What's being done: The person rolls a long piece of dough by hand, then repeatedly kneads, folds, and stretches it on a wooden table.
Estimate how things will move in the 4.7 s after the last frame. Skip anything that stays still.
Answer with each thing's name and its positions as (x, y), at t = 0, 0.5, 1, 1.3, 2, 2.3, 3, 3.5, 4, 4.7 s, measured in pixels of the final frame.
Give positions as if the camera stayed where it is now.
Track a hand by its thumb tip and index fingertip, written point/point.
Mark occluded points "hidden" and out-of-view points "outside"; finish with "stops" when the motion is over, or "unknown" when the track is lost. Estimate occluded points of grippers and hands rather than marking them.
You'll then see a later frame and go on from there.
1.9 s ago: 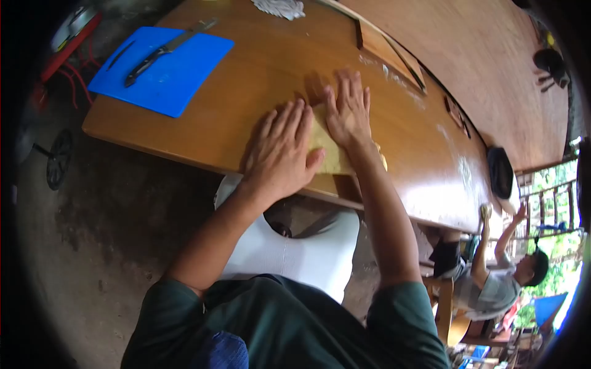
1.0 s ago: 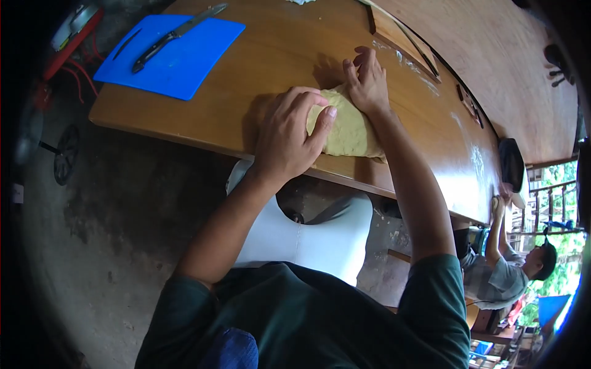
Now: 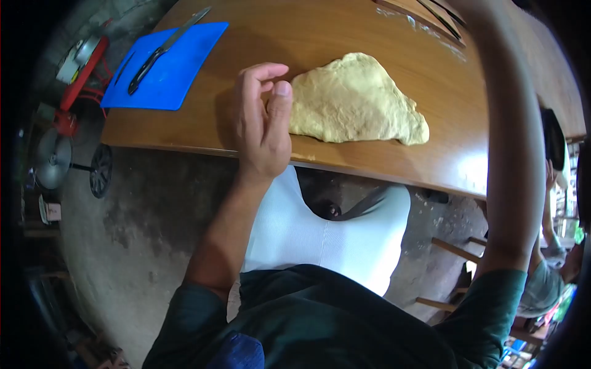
pale yellow dough: (351, 103) (351, 103) (351, 103) (351, 103) (351, 103) (351, 103) (351, 103) (354, 102) (361, 106) (363, 110)
left hand: (282, 87)/(281, 73) (268, 88)/(267, 73) (288, 88)/(281, 66) (354, 123)/(347, 82) (330, 105)/(319, 75) (328, 105)/(318, 77) (332, 114)/(327, 92) (338, 92)/(306, 65) (346, 98)/(326, 81) (302, 106)/(328, 92)

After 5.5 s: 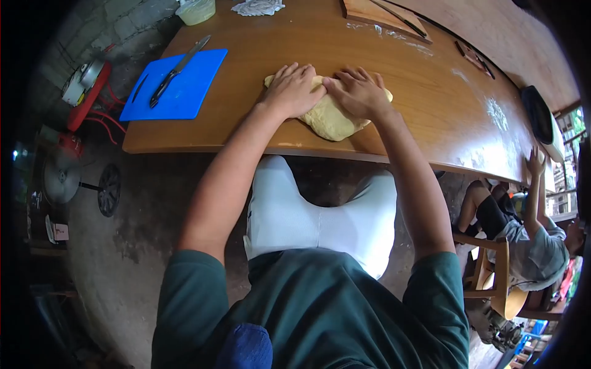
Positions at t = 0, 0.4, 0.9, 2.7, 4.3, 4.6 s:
pale yellow dough: (328, 109) (331, 107) hidden (335, 94) hidden (331, 85)
left hand: (320, 85)/(313, 65) (303, 101)/(291, 88) outside (249, 79)/(267, 71) unknown
right hand: (331, 83)/(339, 75) (389, 105)/(391, 88) (498, 10)/outside (426, 95)/(419, 93) unknown

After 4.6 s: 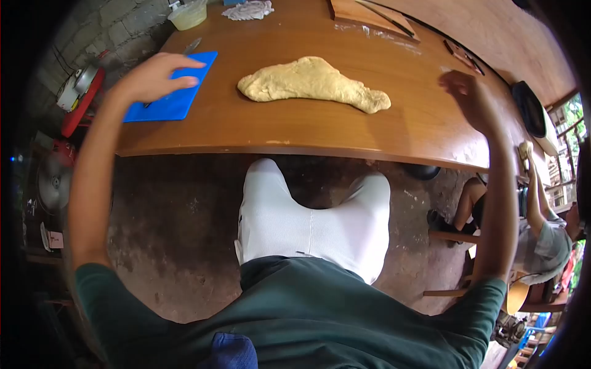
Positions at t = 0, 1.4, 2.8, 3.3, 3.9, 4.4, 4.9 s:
pale yellow dough: (312, 81) (312, 81) (312, 81) (312, 81) (319, 80) (328, 64) (322, 80)
left hand: (191, 82)/(201, 65) outside unknown
right hand: (441, 86)/(435, 81) (438, 13)/(431, 8) unknown

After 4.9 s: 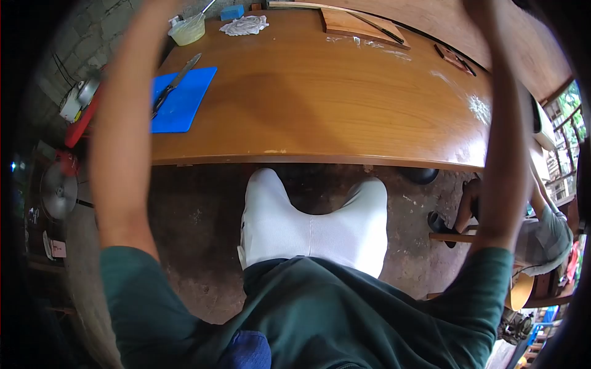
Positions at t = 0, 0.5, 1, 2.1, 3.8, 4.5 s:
pale yellow dough: (312, 94) (309, 106) (307, 114) (305, 49) hidden (311, 94)
left hand: outside (275, 81)/(281, 69) (279, 96)/(273, 84) (232, 75)/(240, 70) unknown
right hand: outside (397, 99)/(397, 92) (337, 86)/(343, 72) (417, 86)/(405, 82) unknown

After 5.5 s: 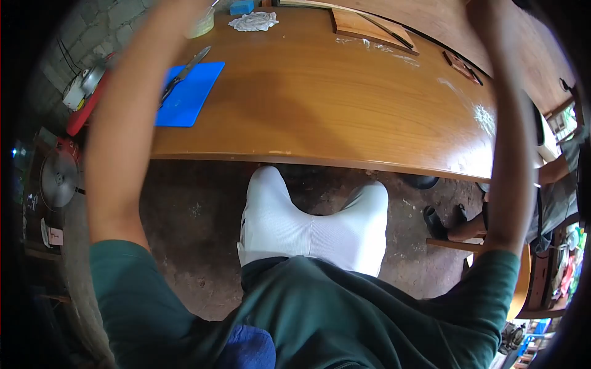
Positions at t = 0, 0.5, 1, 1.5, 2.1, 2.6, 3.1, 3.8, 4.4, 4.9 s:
pale yellow dough: (320, 99) (321, 102) (320, 109) (321, 109) (324, 107) (327, 117) (325, 100) (324, 80) (325, 58) (325, 71)
left hand: outside (292, 68)/(294, 58) (306, 89)/(303, 80) (298, 126)/(295, 82) (262, 115)/(250, 95) (303, 135)/(312, 98) (315, 114)/(318, 88) (323, 59)/(319, 46) (324, 29)/(317, 23) (323, 48)/(314, 39)
right hand: (435, 9)/(434, 8) (361, 80)/(366, 71) (338, 95)/(342, 84) (328, 127)/(342, 95) (386, 123)/(392, 106) (343, 132)/(351, 109) (308, 111)/(332, 86) (325, 50)/(336, 46) (330, 23)/(334, 27) (333, 45)/(342, 40)

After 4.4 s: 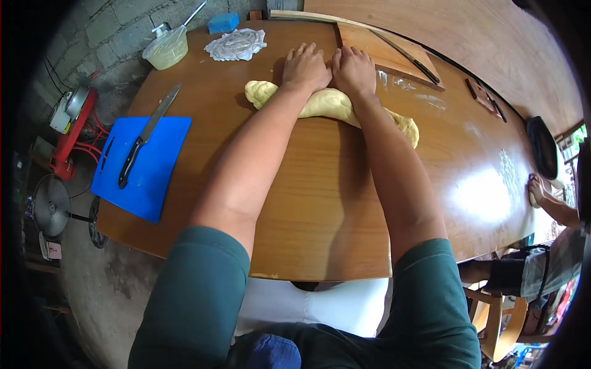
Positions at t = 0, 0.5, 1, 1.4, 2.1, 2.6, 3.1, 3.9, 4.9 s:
pale yellow dough: (329, 103) (328, 128) (332, 167) (330, 232) (327, 144) (333, 114) (329, 157) (324, 236) (323, 124)
left hand: (329, 60)/(318, 49) (327, 96)/(314, 78) (324, 184)/(316, 152) (327, 242)/(328, 204) (327, 101)/(323, 79) (327, 74)/(324, 69) (328, 128)/(313, 113) (313, 241)/(319, 206) (320, 76)/(313, 64)
right hand: (337, 52)/(343, 56) (341, 90)/(353, 77) (341, 177)/(361, 157) (332, 246)/(354, 207) (332, 95)/(341, 97) (336, 61)/(343, 67) (339, 128)/(352, 119) (302, 265)/(331, 216) (323, 74)/(332, 78)

